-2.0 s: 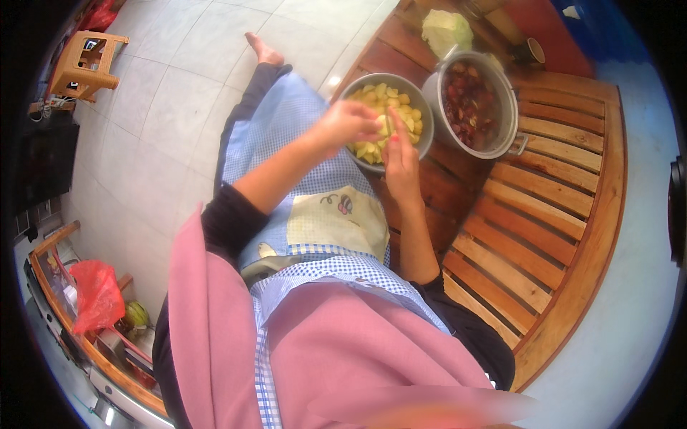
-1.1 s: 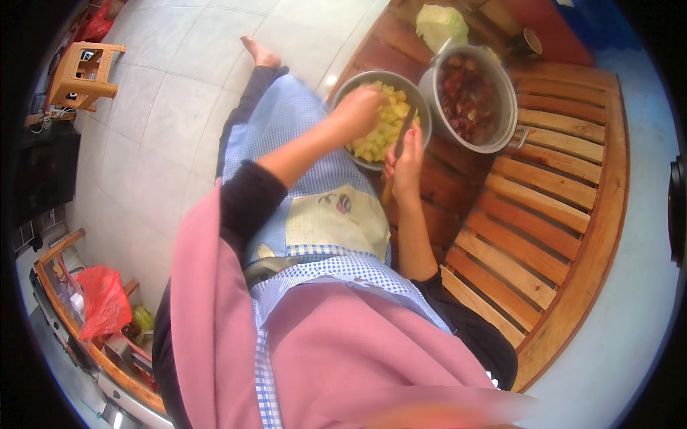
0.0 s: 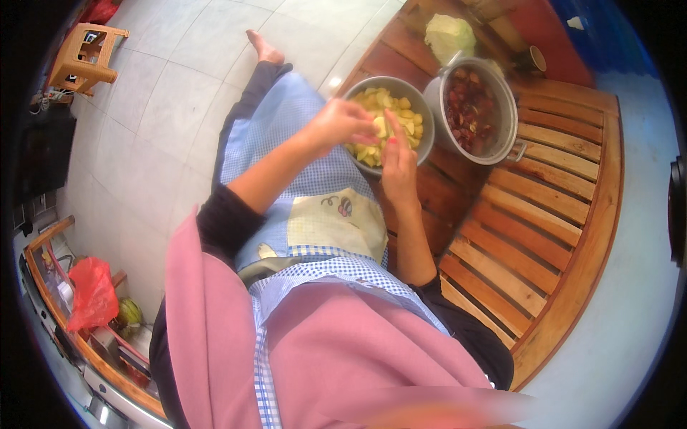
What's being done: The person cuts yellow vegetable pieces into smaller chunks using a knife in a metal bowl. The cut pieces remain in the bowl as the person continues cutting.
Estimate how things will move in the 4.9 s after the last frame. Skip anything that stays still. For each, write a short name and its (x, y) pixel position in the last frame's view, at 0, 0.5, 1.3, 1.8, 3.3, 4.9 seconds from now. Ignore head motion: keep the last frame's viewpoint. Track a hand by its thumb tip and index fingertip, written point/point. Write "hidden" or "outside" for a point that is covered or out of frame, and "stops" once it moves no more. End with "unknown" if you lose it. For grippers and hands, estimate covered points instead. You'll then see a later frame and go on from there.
knife with wooden handle: (388, 136) (394, 152) (406, 156) (389, 137) (390, 137) (407, 162)
yellow vegetable piece: (380, 127) (387, 165) hidden hidden hidden hidden
left hand: (376, 127)/(373, 125) (385, 164)/(385, 160) (385, 113)/(382, 113) (384, 125)/(378, 124) (382, 126)/(377, 122) (387, 109)/(380, 109)
right hand: (392, 138)/(388, 114) (400, 143)/(390, 146) (420, 138)/(402, 127) (394, 135)/(390, 114) (396, 138)/(394, 115) (421, 145)/(398, 139)

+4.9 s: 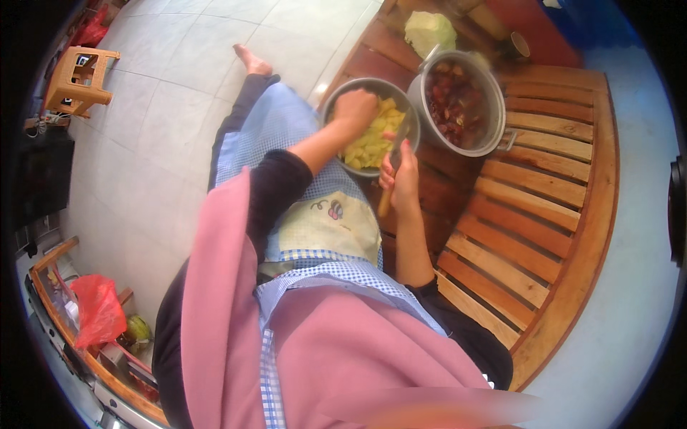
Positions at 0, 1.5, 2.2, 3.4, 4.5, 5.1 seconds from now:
knife with wooden handle: (396, 158) hidden (390, 147) (385, 137) (394, 149) (397, 148)
left hand: (374, 108)/(367, 108) (369, 126)/(366, 121) (358, 114)/(358, 110) (370, 124)/(365, 116) (359, 117)/(360, 114) (370, 120)/(363, 117)
right hand: (408, 140)/(385, 135) (377, 130)/(375, 114) (399, 131)/(387, 123) (391, 131)/(381, 119) (406, 132)/(393, 126) (407, 129)/(387, 126)

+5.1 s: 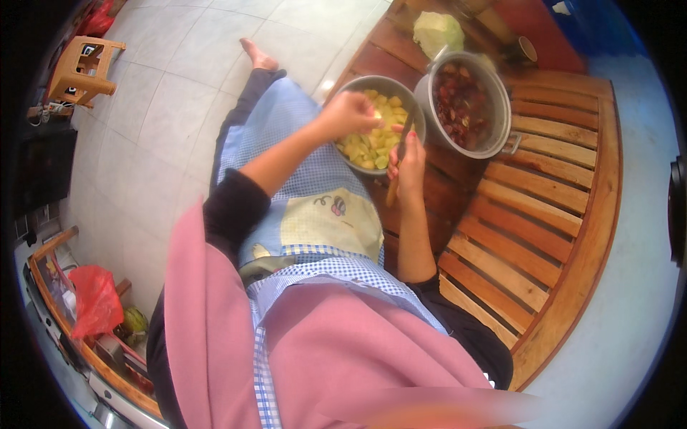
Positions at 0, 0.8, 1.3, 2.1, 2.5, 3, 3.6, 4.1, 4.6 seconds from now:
knife with wooden handle: (401, 150) (399, 157) (397, 162) (391, 138) (395, 147) (400, 157) (401, 151) (400, 153) (384, 134)
yellow vegetable piece: hidden hidden hidden hidden hidden hidden hidden (381, 115) (378, 128)
left hand: (375, 121)/(369, 118) (374, 139)/(372, 135) (371, 121)/(375, 114) (378, 123)/(377, 121) (380, 144)/(378, 145) (372, 115)/(380, 110) (373, 112)/(377, 109) (374, 115)/(378, 104) (373, 126)/(370, 122)
right hand: (413, 131)/(393, 128) (383, 139)/(381, 128) (411, 142)/(399, 136) (396, 138)/(394, 118) (388, 147)/(386, 137) (413, 139)/(400, 132) (415, 135)/(396, 130) (411, 134)/(391, 130) (387, 140)/(385, 115)

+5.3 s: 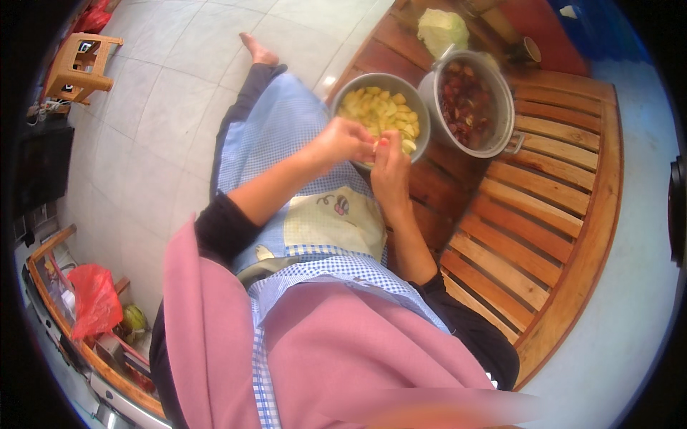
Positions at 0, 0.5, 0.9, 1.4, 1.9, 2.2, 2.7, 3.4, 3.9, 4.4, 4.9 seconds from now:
knife with wooden handle: (393, 144) (397, 152) (400, 155) (391, 132) (392, 147) (392, 155) (411, 156) (400, 152) (392, 135) (394, 145) (395, 154)
yellow vegetable piece: hidden hidden hidden (380, 120) (380, 136) (380, 163) hidden hidden hidden hidden hidden
left hand: (374, 146)/(374, 144) (368, 101)/(374, 93) (383, 119)/(379, 109) (376, 117)/(373, 112) (378, 139)/(374, 137) (377, 157)/(377, 154) (403, 117)/(407, 107) (381, 124)/(379, 107) (377, 112)/(373, 109) (377, 123)/(376, 125) (372, 138)/(376, 129)
right hand: (384, 139)/(379, 137) (408, 134)/(397, 125) (415, 136)/(396, 127) (395, 135)/(392, 112) (385, 137)/(383, 127) (403, 141)/(385, 141) (426, 144)/(409, 131) (412, 136)/(394, 128) (398, 131)/(394, 111) (385, 132)/(387, 109) (408, 139)/(395, 131)

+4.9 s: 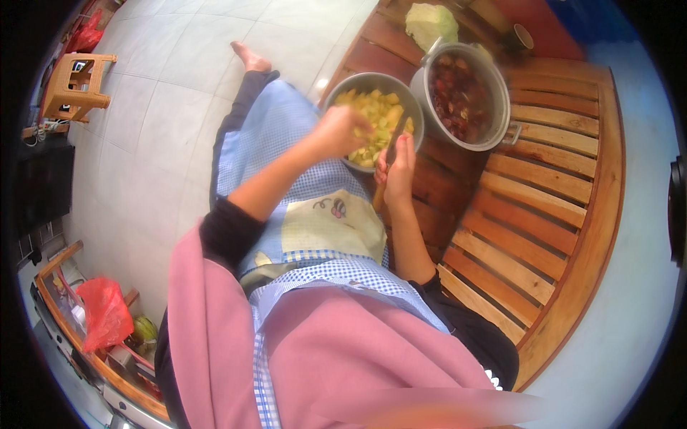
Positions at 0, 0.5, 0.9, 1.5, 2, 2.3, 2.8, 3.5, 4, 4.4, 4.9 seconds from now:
knife with wooden handle: (391, 153) (402, 154) (401, 154) (395, 147) (384, 139) (377, 134) hidden hidden hidden hidden hidden
metal bowl of yellow vegetable pieces: (374, 122) (374, 122) (374, 122) (374, 122) (374, 122) (374, 122) (374, 123) (361, 104) (367, 114) (371, 122) (373, 124)
yellow vegetable piece: hidden hidden hidden (380, 116) (372, 131) (373, 150) hidden hidden hidden hidden hidden
left hand: (367, 139)/(370, 129) (397, 125)/(394, 108) (388, 127)/(387, 113) (375, 113)/(373, 106) (366, 130)/(365, 126) (371, 148)/(371, 147) (349, 99)/(347, 84) (305, 92)/(304, 83) (321, 107)/(317, 100) (347, 103)/(351, 91) (365, 118)/(361, 112)
right hand: (403, 137)/(390, 130) (417, 140)/(399, 128) (416, 139)/(396, 128) (403, 134)/(391, 123) (379, 135)/(376, 118) (379, 141)/(377, 144) (407, 136)/(418, 129) (414, 118)/(422, 100) (412, 130)/(416, 117) (408, 143)/(414, 129) (421, 133)/(416, 117)

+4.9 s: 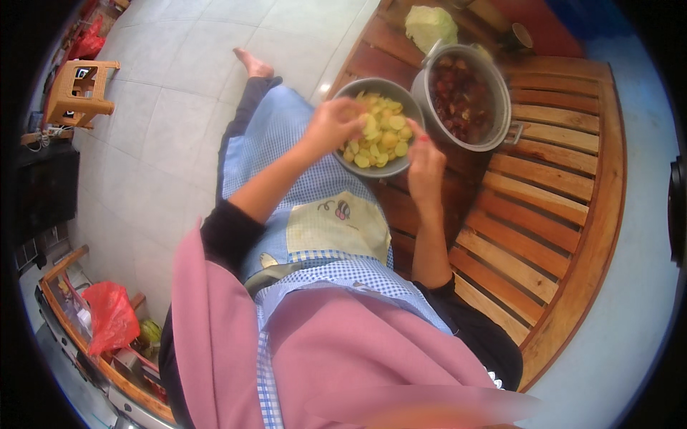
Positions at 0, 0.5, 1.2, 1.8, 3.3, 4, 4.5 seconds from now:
knife with wooden handle: hidden (371, 135) (387, 155) (393, 138) (399, 157) (398, 155) (377, 134)
yellow vegetable piece: (367, 122) (363, 132) (377, 175) hidden hidden hidden hidden
left hand: (368, 122)/(364, 116) (356, 126)/(356, 128) (370, 161)/(372, 155) (364, 112)/(362, 107) (358, 116)/(356, 113) (359, 119)/(361, 112) (369, 127)/(366, 125)
right hand: (423, 135)/(417, 119) (374, 143)/(368, 117) (392, 141)/(384, 137) (399, 134)/(391, 121) (411, 137)/(401, 131) (408, 137)/(387, 136) (381, 136)/(379, 113)

